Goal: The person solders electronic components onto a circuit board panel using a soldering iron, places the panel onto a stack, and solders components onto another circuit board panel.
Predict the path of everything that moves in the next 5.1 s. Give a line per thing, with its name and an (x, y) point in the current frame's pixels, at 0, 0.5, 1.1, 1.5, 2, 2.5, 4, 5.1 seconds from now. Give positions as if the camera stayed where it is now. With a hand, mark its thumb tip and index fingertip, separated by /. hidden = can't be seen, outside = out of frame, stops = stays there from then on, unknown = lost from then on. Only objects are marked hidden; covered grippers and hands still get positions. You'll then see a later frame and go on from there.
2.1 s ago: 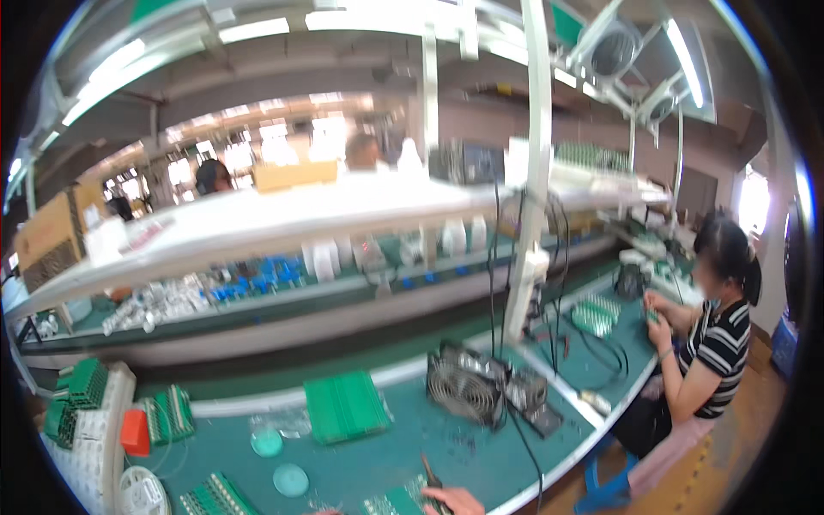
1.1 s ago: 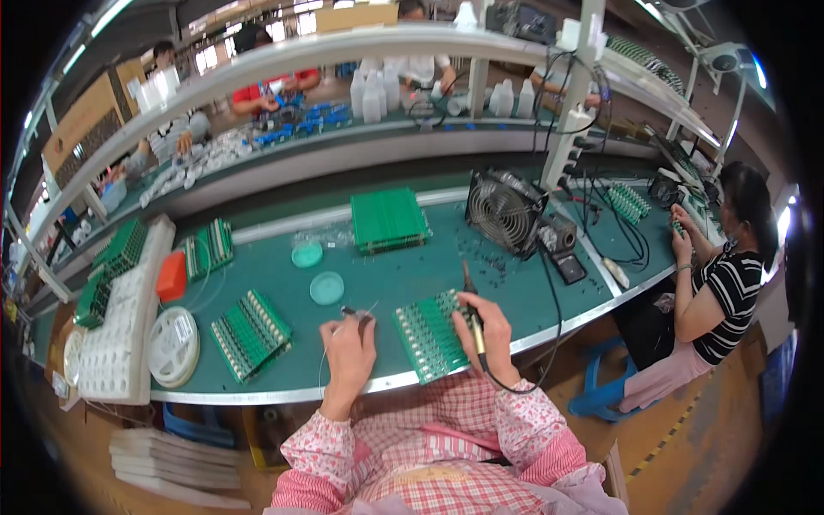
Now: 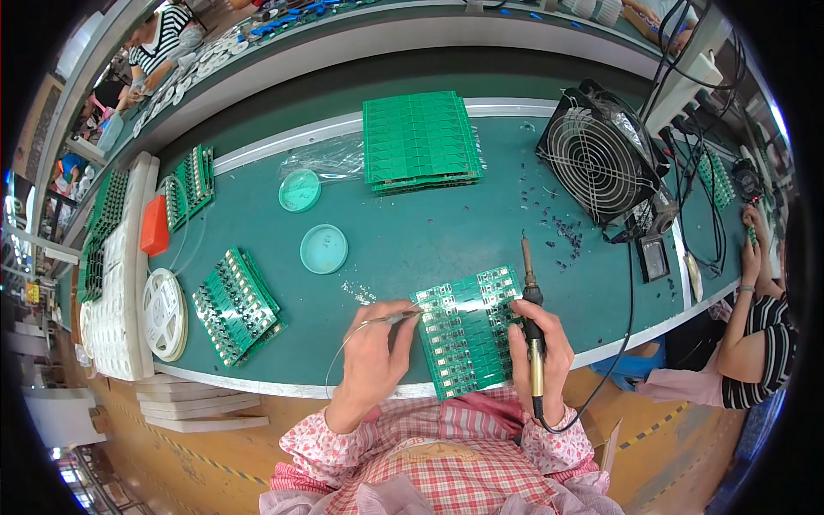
soldering iron: (533, 327) (533, 330) (513, 361) (510, 359) (504, 349) (492, 362) (523, 358) (518, 362)
metal tweezers: (393, 318) (395, 319) (399, 320) (399, 319) (401, 320) (401, 321) (358, 314) (400, 333)
thin solder wire: (348, 337) (351, 338) (352, 339) (352, 339) (352, 340) (353, 340) (321, 335) (354, 349)
left hand: (411, 322)/(411, 313) (413, 321)/(416, 310) (415, 321)/(415, 312) (415, 321)/(417, 310) (416, 321)/(416, 312) (416, 321)/(417, 311) (374, 317)/(375, 309) (413, 332)/(419, 321)
right hand: (511, 330)/(522, 305) (510, 331)/(522, 308) (497, 371)/(494, 358) (492, 365)/(490, 356) (484, 347)/(481, 341) (473, 360)/(471, 356) (512, 357)/(508, 348) (505, 360)/(501, 351)

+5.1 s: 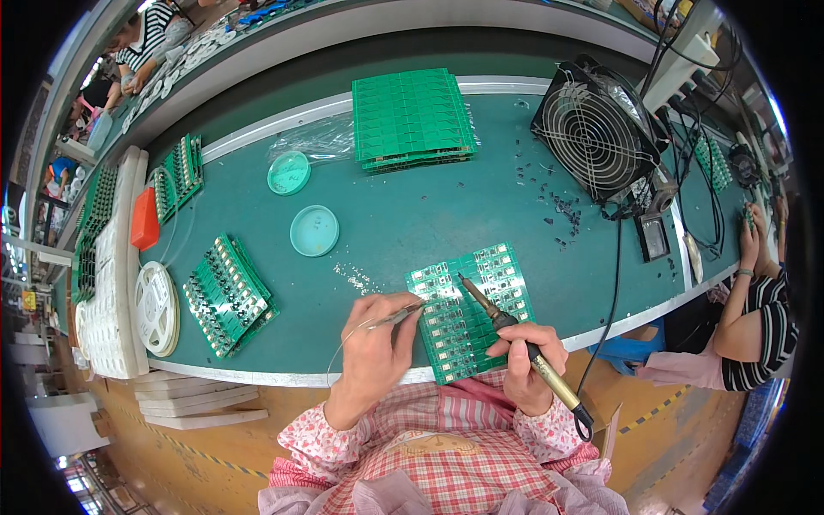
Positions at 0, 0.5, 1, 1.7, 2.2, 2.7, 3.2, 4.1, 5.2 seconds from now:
soldering iron: (520, 342) (517, 359) (512, 360) (502, 354) (506, 361) (496, 324) (504, 307) stops
metal tweezers: (397, 315) (397, 315) (398, 315) (399, 315) (399, 315) (375, 311) (350, 295) (361, 299) (393, 302)
thin solder wire: (349, 333) (349, 333) (349, 333) (350, 333) (351, 333) (334, 331) (316, 318) (322, 321) (349, 319)
green circuit board panel: (471, 313) (471, 313) (471, 313) (471, 313) (471, 313) (468, 310) (463, 290) stops
right hand: (507, 340)/(502, 331) (501, 367)/(498, 355) (495, 367)/(490, 356) (479, 350)/(477, 344) (487, 362)/(486, 353) (463, 349)/(481, 306) (472, 325)/(489, 288) (474, 325)/(488, 291) (471, 329)/(484, 293)

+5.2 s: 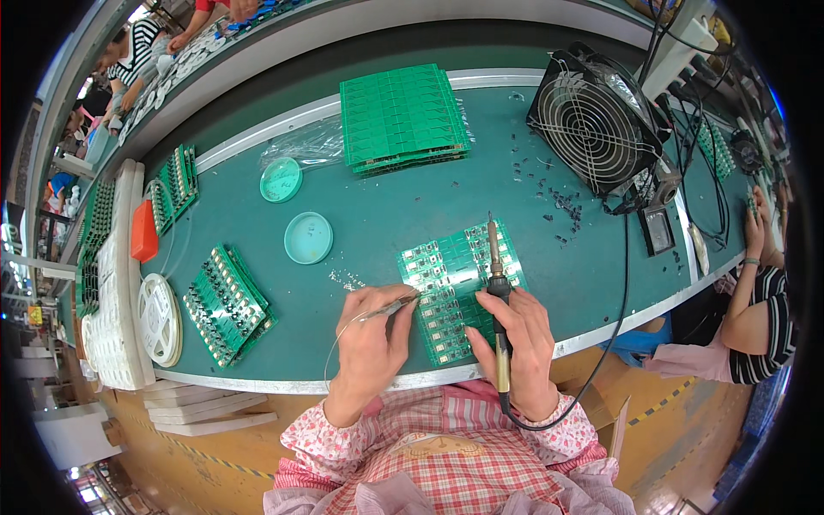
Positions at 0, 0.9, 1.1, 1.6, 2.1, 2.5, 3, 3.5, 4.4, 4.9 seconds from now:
soldering iron: (500, 313) (507, 351) (506, 351) (503, 342) (497, 350) (496, 348) (521, 339) (454, 332) (526, 323) (526, 323)
metal tweezers: (390, 306) (395, 307) (394, 307) (396, 308) (397, 308) (399, 307) (396, 301) (414, 360) (343, 317) (335, 302)
thin solder wire: (346, 326) (347, 328) (347, 329) (348, 329) (349, 329) (350, 329) (349, 324) (355, 363) (305, 337) (304, 328)
right hand: (471, 331)/(482, 296) (485, 359)/(487, 346) (484, 360)/(486, 346) (483, 343)/(481, 333) (473, 345)/(473, 335) (470, 345)/(469, 333) (500, 336)/(499, 324) (439, 349)/(435, 337) (502, 326)/(504, 316) (501, 328)/(504, 317)

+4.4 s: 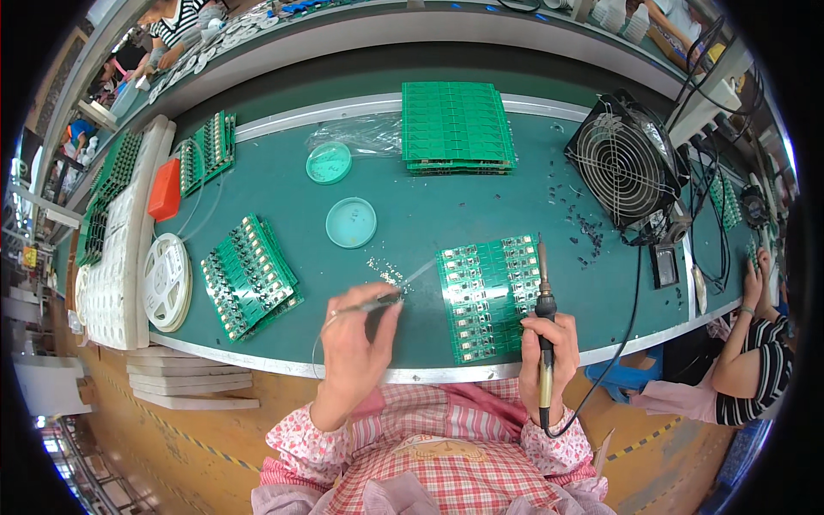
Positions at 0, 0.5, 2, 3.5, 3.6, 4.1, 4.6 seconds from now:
soldering iron: (546, 331) (546, 330) (545, 342) (552, 359) (550, 358) (533, 351) (530, 351)
metal tweezers: (373, 304) (366, 288) (420, 309) (424, 310) stops
thin solder wire: (332, 318) (331, 309) (370, 322) stops
left hand: (393, 307)/(392, 295) (391, 291)/(390, 284) (436, 312)/(441, 301) stops
right hand: (522, 332)/(528, 321) (522, 333)/(528, 322) (523, 338)/(533, 326) (547, 368)/(544, 354) (543, 364)/(539, 352) (516, 345)/(512, 343) (513, 347)/(509, 344)

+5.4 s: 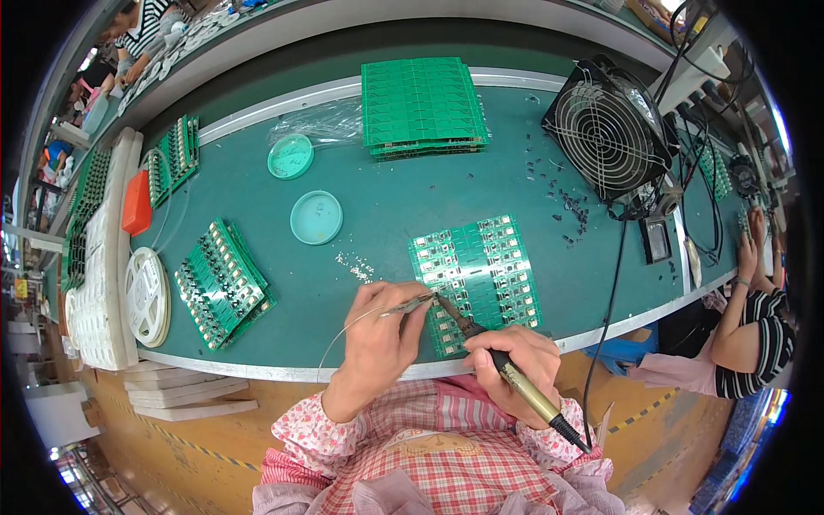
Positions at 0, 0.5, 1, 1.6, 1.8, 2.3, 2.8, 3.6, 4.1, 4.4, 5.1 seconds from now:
soldering iron: (500, 360) (528, 311) (508, 297) (517, 311) (517, 312) (518, 313) (522, 317) (530, 332) (540, 354) (535, 352) (520, 344)
metal tweezers: (408, 305) (430, 310) (325, 295) (343, 302) (342, 303) (344, 303) (369, 306) (386, 308) stops
thin solder wire: (353, 321) (374, 328) (293, 318) (305, 324) (303, 325) (305, 325) (326, 322) (339, 325) stops
green circuit board panel: (474, 285) (485, 291) (456, 273) (460, 278) stops
left hand: (423, 306)/(426, 296) (445, 312)/(444, 299) (351, 298)/(351, 288) (363, 303)/(363, 294) (363, 304)/(363, 297) (364, 303)/(366, 298) (391, 308)/(394, 299) (404, 308)/(406, 298) unknown
right hand: (476, 350)/(477, 344) (502, 334)/(523, 298) (473, 318)/(495, 280) (487, 324)/(504, 294) (488, 324)/(504, 295) (488, 324)/(505, 296) (493, 323)/(510, 300) (504, 334)/(518, 317) (526, 365)/(530, 348) (522, 364)/(525, 346) (500, 340)/(498, 331)

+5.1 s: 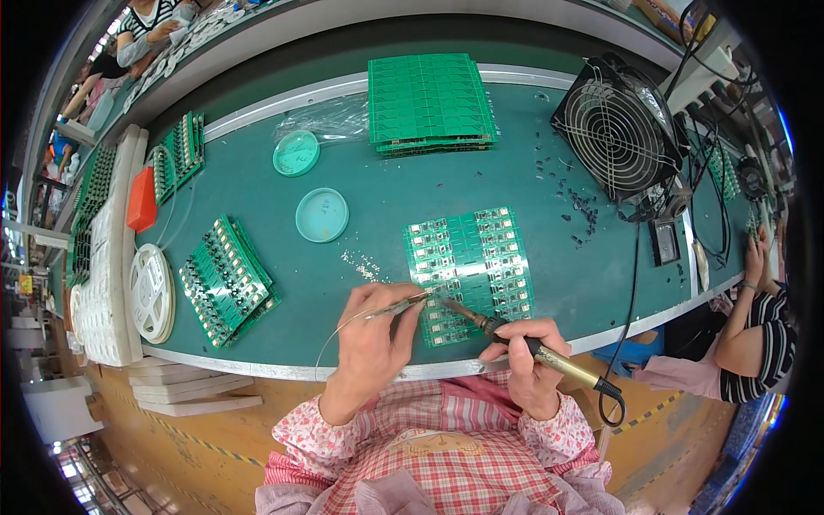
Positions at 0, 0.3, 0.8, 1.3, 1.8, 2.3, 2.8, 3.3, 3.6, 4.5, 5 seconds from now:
soldering iron: (527, 344) (517, 343) (509, 347) (525, 360) (503, 315) (512, 309) (511, 308) (511, 310) (515, 311) (516, 316) (545, 357)
metal tweezers: (397, 306) (399, 306) (400, 306) (401, 305) (365, 299) (345, 299) (354, 298) (355, 296) (357, 297) (399, 310) (398, 310)
thin solder wire: (346, 322) (347, 321) (347, 322) (348, 321) (324, 314) (309, 319) (312, 320) (312, 320) (314, 319) (350, 327) (350, 326)
left hand: (413, 306)/(416, 294) (414, 307)/(417, 294) (415, 306)/(417, 296) (418, 305)/(419, 296) (390, 299)/(390, 289) (367, 297)/(367, 288) (371, 296)/(372, 292) (374, 297)/(371, 291) (373, 298)/(376, 291) (415, 310)/(419, 298) (415, 310)/(417, 297)
right hand: (507, 339)/(505, 331) (492, 339)/(492, 330) (477, 347)/(482, 334) (498, 353)/(504, 341) (482, 330)/(488, 296) (491, 318)/(498, 288) (492, 317)/(498, 290) (491, 319)/(497, 292) (494, 319)/(502, 293) (494, 324)/(504, 298) (523, 356)/(533, 341)

